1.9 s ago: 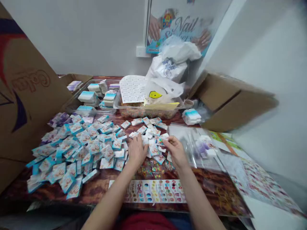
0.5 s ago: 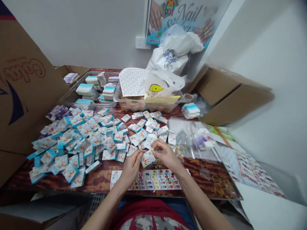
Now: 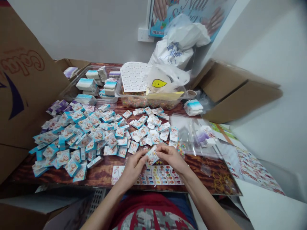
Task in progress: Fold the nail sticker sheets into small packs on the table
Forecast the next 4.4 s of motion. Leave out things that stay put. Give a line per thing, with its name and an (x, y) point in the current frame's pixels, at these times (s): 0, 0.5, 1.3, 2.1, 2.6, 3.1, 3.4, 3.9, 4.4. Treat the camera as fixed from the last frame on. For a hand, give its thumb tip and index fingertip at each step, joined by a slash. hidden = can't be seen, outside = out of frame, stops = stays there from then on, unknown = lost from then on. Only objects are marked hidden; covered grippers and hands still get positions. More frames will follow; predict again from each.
nail sticker sheet: (151, 175) (151, 175) (151, 175) (151, 175) (151, 175) (154, 178) (155, 173) (159, 160) (157, 176)
left hand: (148, 156)/(150, 153) (151, 155)/(151, 146) (151, 157)/(148, 147) (149, 158)/(151, 150) (104, 131)/(98, 120) (147, 168)/(150, 165) (145, 163)/(148, 165) (149, 163)/(155, 161) (155, 161)/(158, 165)
right hand: (155, 153)/(157, 156) (155, 146)/(153, 147) (155, 151)/(154, 154) (154, 152)/(150, 154) (157, 175)/(155, 172) (158, 171)/(160, 175) (158, 166)/(164, 173) (160, 158)/(155, 153) (153, 156)/(152, 158)

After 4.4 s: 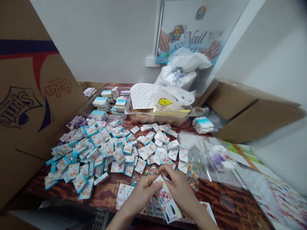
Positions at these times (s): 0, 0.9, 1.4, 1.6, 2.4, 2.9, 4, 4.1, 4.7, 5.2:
small blue and white box: hidden hidden hidden hidden hidden hidden hidden hidden (161, 168) (161, 175)
nail sticker sheet: (166, 199) (147, 166) (146, 170) (150, 172) (160, 172) (158, 174) (184, 170) (187, 171) (174, 174) (171, 176)
small packet of colorful beads: hidden hidden (162, 176) (164, 175) (164, 175) (168, 175) (180, 169) (182, 170) (171, 174) hidden
left hand: (164, 182)/(167, 187) (149, 165)/(149, 174) (149, 171)/(147, 179) (152, 171)/(150, 179) (163, 173)/(162, 178) (161, 177)/(159, 185) (171, 161)/(166, 151) (165, 161)/(165, 151) (162, 172)/(160, 161) (158, 181)/(164, 169)
right hand: (162, 176)/(160, 178) (167, 175)/(165, 178) (163, 171)/(165, 175) (167, 169)/(170, 170) (165, 172)/(166, 175) (173, 173)/(174, 178) (185, 167)/(188, 170) (186, 169)/(188, 171) (173, 170)/(176, 173) (169, 173)/(172, 176)

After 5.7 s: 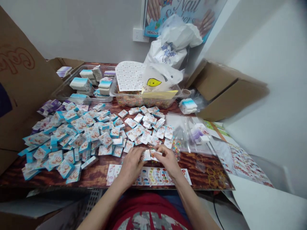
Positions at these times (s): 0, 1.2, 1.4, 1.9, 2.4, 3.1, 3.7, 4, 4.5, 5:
small blue and white box: (146, 155) (149, 156) (150, 155) (153, 150) (150, 156) (147, 160) hidden hidden hidden hidden
nail sticker sheet: (149, 176) (149, 176) (149, 176) (149, 176) (149, 176) (149, 176) (149, 176) (148, 170) (143, 172) (147, 195)
left hand: (142, 159)/(147, 150) (143, 163)/(149, 151) (146, 161)/(149, 151) (151, 151)/(149, 141) (148, 155)/(147, 147) (147, 159)/(148, 148) (95, 138)/(86, 126) (111, 154)/(108, 142) (126, 177)/(128, 168) (139, 187)/(146, 195)
right hand: (154, 153)/(159, 157) (151, 152)/(150, 157) (151, 149)/(150, 155) (155, 144)/(157, 141) (153, 149)/(150, 148) (152, 155)/(149, 154) (154, 174)/(153, 173) (157, 167)/(159, 170) (153, 171)/(157, 173) (157, 176)/(152, 182)

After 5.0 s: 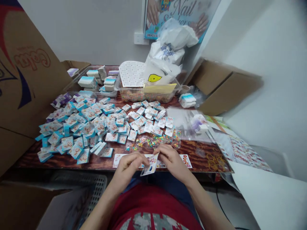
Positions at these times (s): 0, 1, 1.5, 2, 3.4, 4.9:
nail sticker sheet: (150, 164) (151, 154) (149, 150) (151, 153) (158, 152) (155, 150)
small packet of colorful beads: hidden (162, 139) (158, 143) (152, 153) (160, 152) hidden
left hand: (143, 156)/(149, 164) (152, 151)/(152, 161) (153, 150)/(151, 155) (155, 156)/(154, 157) (149, 146)/(152, 143) (148, 155)/(150, 147)
right hand: (159, 153)/(154, 158) (163, 140)/(163, 139) (160, 141)/(160, 141) (155, 152)/(155, 155) (161, 152)/(161, 153) (154, 150)/(154, 149)

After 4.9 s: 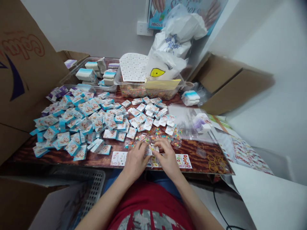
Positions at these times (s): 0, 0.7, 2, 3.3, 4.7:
small blue and white box: (149, 150) (149, 150) (155, 155) (94, 112) hidden
nail sticker sheet: (151, 161) (151, 161) (151, 161) (151, 161) (151, 154)
left hand: (147, 154)/(150, 145) (147, 154)/(152, 145) (155, 157)/(151, 145) (96, 116)/(90, 106) (141, 152)/(144, 144)
right hand: (154, 149)/(154, 148) (155, 149)/(155, 153) (157, 148)/(159, 150) (158, 151)/(155, 149) (161, 148)/(165, 156)

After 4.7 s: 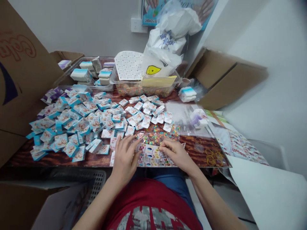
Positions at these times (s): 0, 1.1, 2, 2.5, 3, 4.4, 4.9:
nail sticker sheet: (150, 152) (151, 156) (142, 147) (141, 147) (146, 151) (153, 139) (166, 129)
small packet of colorful beads: hidden hidden hidden hidden (147, 151) (153, 139) (167, 129)
left hand: (139, 151)/(142, 142) (146, 147)/(149, 154) (145, 146)/(143, 154) (142, 144)/(143, 151) (145, 141)/(150, 153) (152, 120)/(150, 118) (149, 131)/(148, 121)
right hand: (159, 146)/(163, 153) (155, 151)/(156, 158) (154, 142)/(152, 144) (156, 143)/(154, 146) (148, 150)/(144, 154) (155, 137)/(158, 140) (169, 128)/(171, 132)

